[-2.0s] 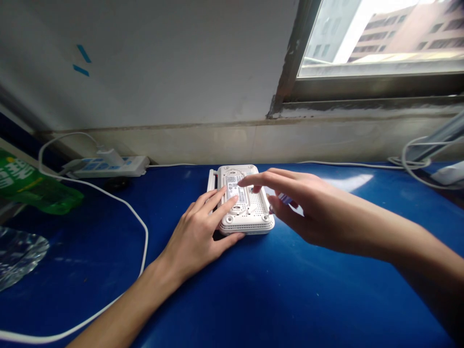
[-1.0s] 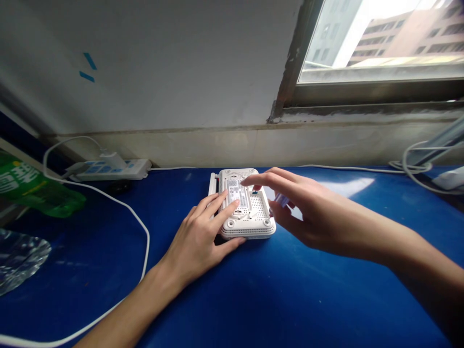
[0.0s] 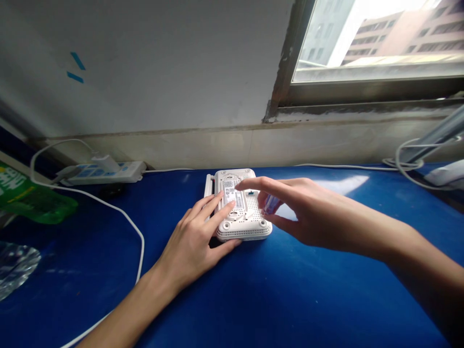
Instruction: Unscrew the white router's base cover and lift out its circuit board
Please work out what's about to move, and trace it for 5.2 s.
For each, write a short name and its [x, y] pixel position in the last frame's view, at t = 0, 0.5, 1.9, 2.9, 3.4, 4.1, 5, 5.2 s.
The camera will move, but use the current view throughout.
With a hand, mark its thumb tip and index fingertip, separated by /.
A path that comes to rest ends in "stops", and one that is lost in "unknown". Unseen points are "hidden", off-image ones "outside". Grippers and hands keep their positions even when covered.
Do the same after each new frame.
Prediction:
white perforated router base cover: [241, 201] [241, 201] [235, 198] [242, 203] [243, 214] stops
white router housing with antennas: [239, 210] [239, 209] [231, 205] [240, 209] [243, 219] stops
clear-handled screwdriver: [270, 206] [283, 194] [353, 177] [305, 162] [274, 199] [256, 201] [271, 204] [274, 207]
left hand: [233, 236]/[234, 202] [243, 232]/[236, 201] [310, 211]/[312, 217] [249, 233]/[268, 191] [258, 233]/[254, 185] [232, 206]/[240, 198] [250, 219]/[255, 212] [252, 221]/[258, 214]
right hand: [271, 213]/[238, 185] [278, 204]/[251, 163] [355, 187]/[316, 157] [293, 177]/[295, 149] [273, 209]/[267, 202] [289, 206]/[283, 206] [304, 181]/[306, 183] [295, 188]/[297, 191]

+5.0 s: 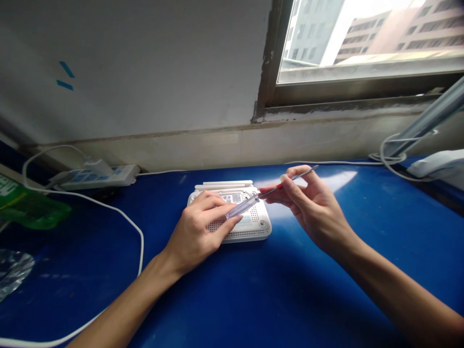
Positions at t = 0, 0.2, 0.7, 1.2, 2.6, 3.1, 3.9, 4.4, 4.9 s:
white perforated router base cover: [230, 213] [230, 213] [230, 213] [230, 213] [229, 215] [227, 215] [229, 222] [230, 222] [229, 205]
clear-handled screwdriver: [255, 200] [258, 203] [259, 207] [258, 204] [300, 203] [304, 215] [305, 208] [305, 207] [298, 201]
left hand: [237, 216]/[242, 209] [239, 217]/[244, 211] [241, 221]/[248, 213] [243, 222]/[247, 214] [239, 245]/[238, 196] [236, 250]/[240, 196] [231, 252]/[242, 197] [233, 253]/[243, 196] [231, 238]/[227, 188]
right hand: [283, 177]/[288, 179] [275, 184]/[280, 187] [265, 202]/[267, 203] [261, 203]/[258, 197] [286, 208]/[289, 212] [289, 227]/[289, 227] [292, 216]/[288, 218] [288, 214]/[286, 216] [284, 205]/[279, 208]

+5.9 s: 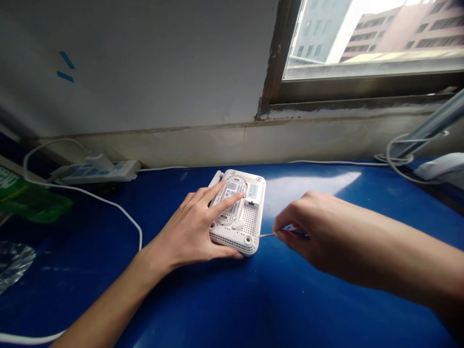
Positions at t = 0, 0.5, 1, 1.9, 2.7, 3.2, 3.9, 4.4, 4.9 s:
white perforated router base cover: [238, 208] [237, 207] [237, 204] [234, 205] [240, 211] [235, 208] [207, 177] [211, 168] [204, 163]
white router housing with antennas: [236, 215] [236, 214] [236, 211] [234, 213] [240, 219] [230, 234] stops
clear-handled screwdriver: [292, 231] [279, 232] [279, 226] [319, 236] [287, 213] [288, 224] stops
left hand: [237, 256]/[243, 194] [238, 254]/[243, 192] [237, 249]/[240, 190] [215, 245]/[239, 193] [236, 244]/[236, 185] [228, 238]/[227, 178] [189, 171]/[183, 171] [193, 160]/[185, 160] [192, 156]/[184, 149]
right hand: [286, 234]/[293, 250] [293, 232]/[297, 247] [280, 228]/[295, 243] [285, 226]/[297, 234] [276, 202]/[274, 202] [272, 216]/[251, 197] [251, 189]/[247, 170] [241, 190]/[248, 149] [257, 178]/[259, 144]

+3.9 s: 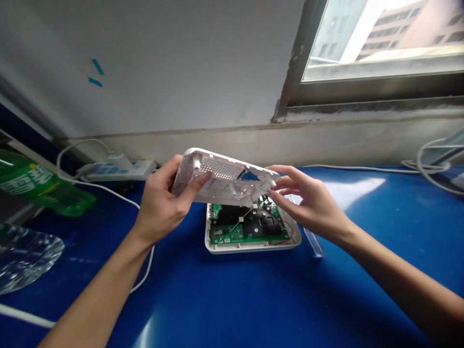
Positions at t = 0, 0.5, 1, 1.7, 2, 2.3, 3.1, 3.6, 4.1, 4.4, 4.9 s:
white perforated router base cover: [225, 180] [227, 169] [223, 166] [218, 207] [215, 208] [217, 207] [232, 190] [434, 196] [394, 198] [375, 199] [363, 196]
white router housing with antennas: [252, 229] [252, 229] [252, 229] [252, 229] [252, 229] [252, 229] [252, 229] [252, 229] [252, 229] [252, 229] [253, 216]
left hand: [209, 174]/[203, 174] [213, 163]/[205, 162] [213, 159]/[206, 152] [202, 182]/[199, 176] [201, 182]/[198, 176] [204, 183]/[200, 177] [203, 179]/[200, 168] [328, 183]/[311, 165] [329, 228]/[323, 218] [330, 235]/[323, 226] [308, 234]/[301, 203]
right hand: [269, 193]/[266, 174] [259, 194]/[266, 152] [276, 183]/[278, 148] [235, 195]/[239, 191] [234, 198]/[237, 198] [241, 197]/[240, 200] [279, 212]/[282, 211] [358, 166]/[355, 154] [384, 183]/[381, 178] [373, 186]/[363, 176] [372, 186]/[366, 171]

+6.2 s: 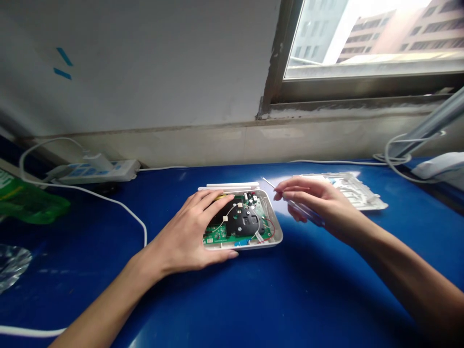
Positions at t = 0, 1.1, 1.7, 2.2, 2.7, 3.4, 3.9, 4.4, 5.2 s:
clear-handled screwdriver: [294, 202] [300, 210] [302, 221] [305, 225] [308, 229] [302, 227] [293, 198] [298, 239] [298, 239]
left hand: [232, 252]/[234, 197] [236, 253]/[235, 209] [237, 252]/[235, 208] [236, 252]/[235, 208] [237, 254]/[235, 207] [224, 240]/[231, 205] [224, 241]/[231, 215] [226, 241]/[229, 222] [227, 242]/[225, 225]
right hand: [282, 191]/[276, 191] [298, 218]/[296, 223] [304, 222]/[301, 229] unknown

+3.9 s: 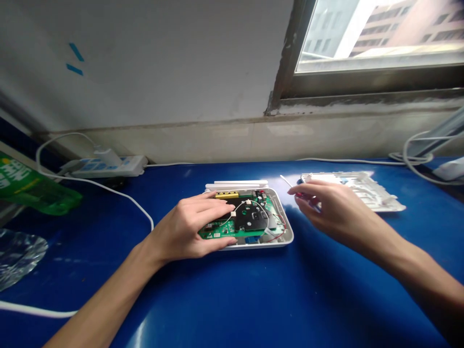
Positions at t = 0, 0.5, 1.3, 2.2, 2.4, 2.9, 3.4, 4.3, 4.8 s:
green circuit board: [240, 215] [240, 215] [241, 215] [241, 214] [241, 216] [241, 220] [242, 222] [243, 225] [239, 223]
clear-handled screwdriver: [303, 196] [308, 239] stops
left hand: [231, 238]/[239, 212] [233, 238]/[236, 218] [234, 239]/[232, 222] [234, 238]/[231, 224] [233, 237]/[231, 224] [234, 244]/[235, 211] [226, 267]/[239, 201] [220, 254]/[238, 199] [221, 252]/[231, 189]
right hand: [297, 197]/[288, 196] [286, 199]/[283, 198] [252, 200]/[251, 200] [256, 197]/[260, 199] [257, 197]/[258, 200] [261, 200]/[261, 202] stops

